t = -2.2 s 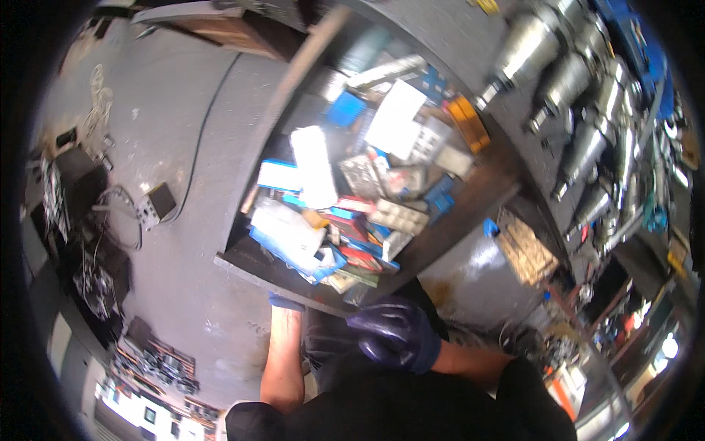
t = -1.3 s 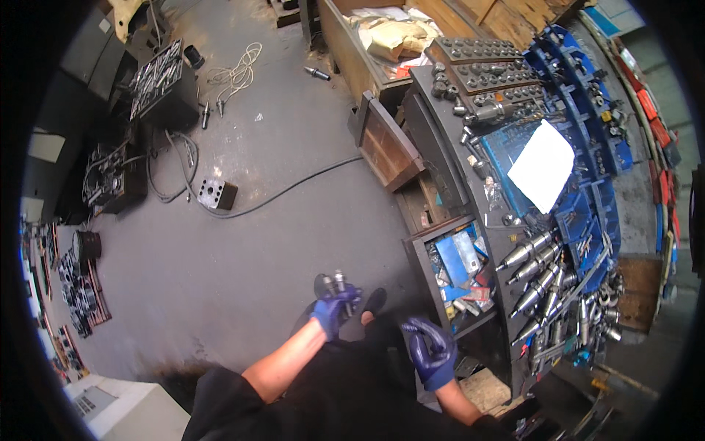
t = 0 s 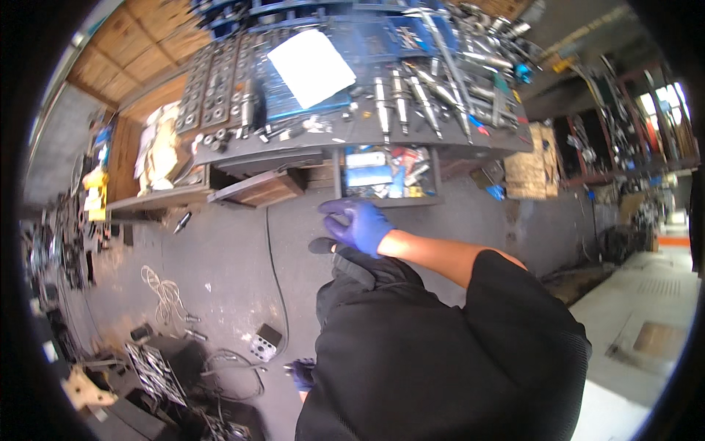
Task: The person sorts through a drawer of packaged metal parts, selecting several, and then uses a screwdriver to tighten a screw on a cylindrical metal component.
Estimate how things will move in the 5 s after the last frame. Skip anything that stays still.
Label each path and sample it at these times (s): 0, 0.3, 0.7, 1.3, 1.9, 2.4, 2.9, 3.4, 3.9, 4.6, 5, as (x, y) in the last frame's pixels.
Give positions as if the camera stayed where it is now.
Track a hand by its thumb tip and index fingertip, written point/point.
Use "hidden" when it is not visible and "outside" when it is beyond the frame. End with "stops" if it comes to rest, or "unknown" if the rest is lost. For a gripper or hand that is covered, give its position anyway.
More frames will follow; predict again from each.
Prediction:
pair of cylindrical steel cutter bars: (295, 368) (266, 314) (370, 244) (458, 234) (476, 248) (495, 264) (481, 259) (487, 255) (479, 237) (488, 254) (488, 257)
red-handled flag screwdriver: (474, 120) (474, 120) (474, 120) (474, 120) hidden hidden (485, 133) (481, 135) (476, 138) (524, 226) (522, 228)
left hand: (296, 361)/(300, 364) (265, 311)/(267, 302) (376, 249)/(371, 229) (468, 236)/(457, 220) (497, 252)/(484, 227) (506, 277)/(512, 249) (493, 280)/(500, 252) (495, 274)/(502, 247) (494, 242)/(484, 224) (495, 266)/(503, 242) (497, 268)/(502, 246)
right hand: (328, 219)/(325, 208) (457, 183)/(459, 175) (482, 153)/(478, 145) (483, 150)/(478, 140) (478, 136)/(470, 128) (475, 132)/(473, 132) (482, 148)/(481, 132) (482, 146)/(485, 130) (480, 148)/(476, 142) (527, 218)/(516, 216) (527, 219)/(516, 220)

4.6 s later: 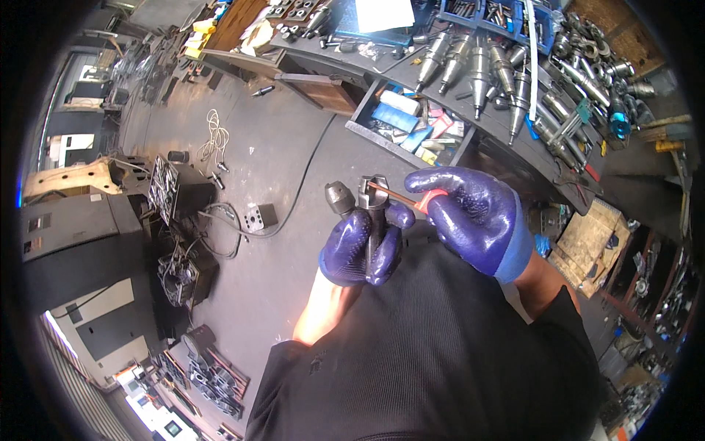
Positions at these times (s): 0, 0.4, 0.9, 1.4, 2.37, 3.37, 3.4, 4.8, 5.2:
pair of cylindrical steel cutter bars: (362, 203) (361, 206) (369, 210) (382, 204) (421, 165) (440, 166) (440, 166) (423, 172) (413, 176)
red-handled flag screwdriver: (416, 201) (417, 205) (432, 208) (435, 198) hidden (545, 163) stops
left hand: (352, 215)/(405, 217) (352, 220)/(404, 222) (365, 228)/(401, 204) (376, 226)/(410, 206) (420, 177)/(444, 181) (441, 184)/(461, 183) (441, 185)/(461, 184) (427, 191)/(446, 187) (414, 191)/(437, 188)
right hand: (438, 202)/(419, 184) (439, 204)/(419, 190) (451, 203)/(431, 195) (452, 195)/(434, 174) (546, 160)/(548, 159) (576, 157)/(577, 158) (576, 156)/(576, 158) (553, 113)/(570, 110) (578, 147)/(578, 140)

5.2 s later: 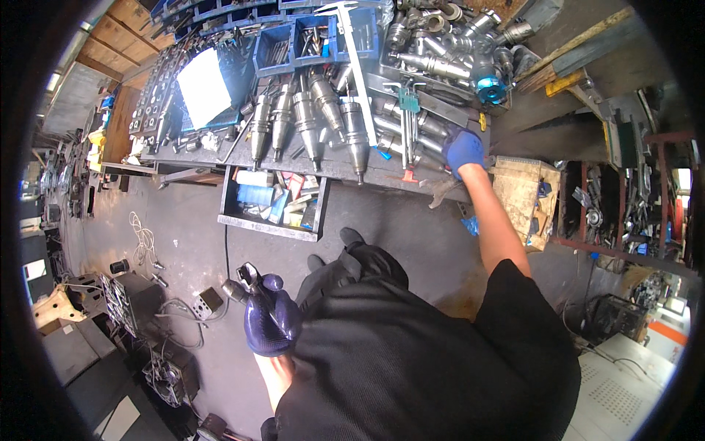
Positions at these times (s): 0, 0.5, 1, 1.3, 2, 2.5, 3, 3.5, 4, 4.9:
pair of cylindrical steel cutter bars: (245, 284) (250, 281) (235, 295) (228, 299) (235, 297) (249, 289) (245, 290) (217, 304) (205, 345) (219, 347)
yellow-handled flag screwdriver: (451, 135) (451, 135) (451, 135) (451, 135) (466, 128) (440, 143) (379, 180) (223, 286) (172, 358) (185, 366)
left hand: (248, 298)/(272, 282) (244, 306)/(267, 288) (236, 312)/(256, 293) (232, 310)/(253, 291) (239, 309)/(261, 292) (251, 301)/(274, 284) (249, 301)/(273, 282) (221, 318)/(255, 290) (208, 360)/(238, 330) (233, 352)/(231, 333)
right hand: (448, 136)/(447, 127) (446, 131)/(460, 134) (457, 132)/(467, 133) (458, 136)/(472, 134) (472, 129)/(479, 128) (457, 131)/(471, 129) (467, 128)/(477, 127) (303, 233)/(295, 215) (217, 322)/(212, 309) (213, 334)/(226, 340)

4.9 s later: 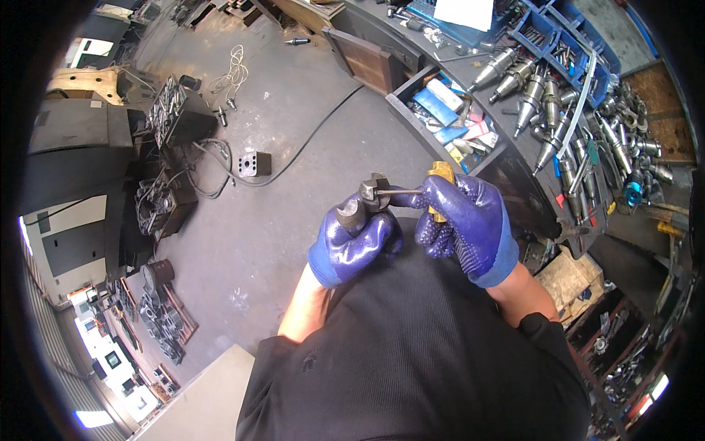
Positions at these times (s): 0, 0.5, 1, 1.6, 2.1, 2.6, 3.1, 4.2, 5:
pair of cylindrical steel cutter bars: (365, 203) (363, 194) (357, 192) (357, 187) (358, 174) (372, 182) (379, 184) (351, 193) (348, 197)
yellow-handled flag screwdriver: (434, 187) (425, 190) (418, 187) (412, 170) (450, 168) (416, 239) (413, 198) (423, 169) (417, 169)
left hand: (384, 222)/(397, 200) (379, 213)/(394, 198) (372, 209)/(387, 198) (372, 201)/(392, 193) (377, 204)/(383, 178) (389, 192)/(367, 178) (395, 201)/(372, 179) (367, 204)/(367, 190) (374, 213)/(364, 203)
right hand: (432, 184)/(420, 202) (420, 203)/(414, 177) (430, 202)/(414, 161) (440, 188)/(421, 144) (466, 178)/(453, 148) (404, 198)/(400, 192) (388, 201)/(389, 189) (426, 166)/(419, 136) (412, 165)/(413, 138)

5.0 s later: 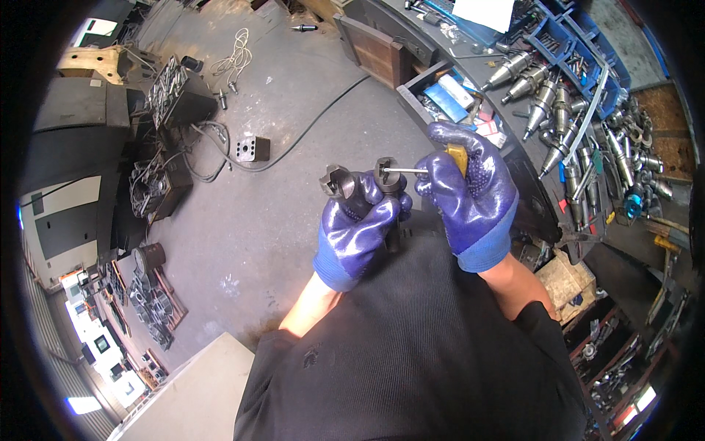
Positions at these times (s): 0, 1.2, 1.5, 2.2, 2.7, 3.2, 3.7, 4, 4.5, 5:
pair of cylindrical steel cutter bars: (363, 187) (357, 184) (370, 171) (408, 172) (391, 200) (273, 175) (207, 174) (193, 129) (204, 145) (245, 170)
yellow-handled flag screwdriver: (447, 164) hidden hidden (446, 164) (461, 180) hidden hidden hidden hidden hidden
left hand: (390, 207)/(381, 195) (383, 193)/(374, 187) (396, 187)/(386, 180) (428, 190)/(418, 187) (412, 220)/(399, 203) (289, 186)/(296, 162) (202, 173)/(210, 152) (199, 125)/(203, 115) (212, 134)/(214, 135) (253, 165)/(254, 167)
right hand: (438, 159)/(439, 131) (423, 186)/(404, 162) (431, 187)/(424, 159) (458, 177)/(450, 137) (460, 169)/(459, 149) (482, 75)/(478, 52) (476, 33)/(478, 16) outside (246, 41)/(243, 42) (274, 27)/(278, 29)

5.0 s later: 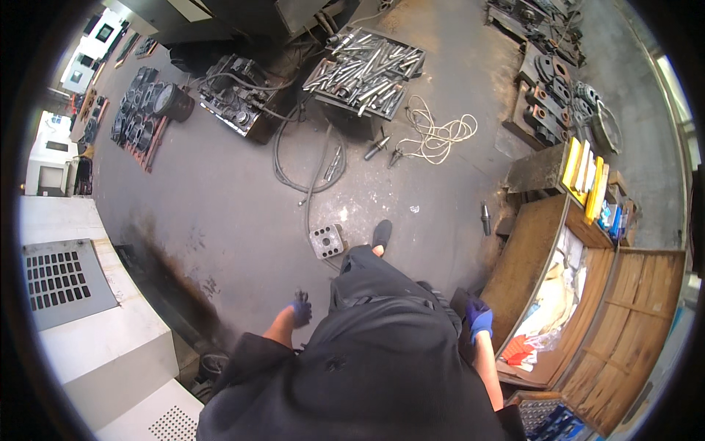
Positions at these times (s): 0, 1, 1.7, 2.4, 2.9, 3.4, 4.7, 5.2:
pair of cylindrical steel cutter bars: (302, 300) (369, 221) (391, 128) (397, 127) (425, 78) outside outside outside
left hand: (312, 309)/(310, 314) (371, 239)/(372, 240) (398, 131)/(395, 140) (406, 130)/(404, 137) (433, 81)/(433, 86) outside outside outside
right hand: (467, 300)/(466, 298) (523, 195)/(521, 197) (531, 170)/(526, 174) (534, 146)/(528, 150) (540, 94)/(538, 98) (527, 81)/(525, 83) (515, 17)/(515, 20) outside/(504, 2)

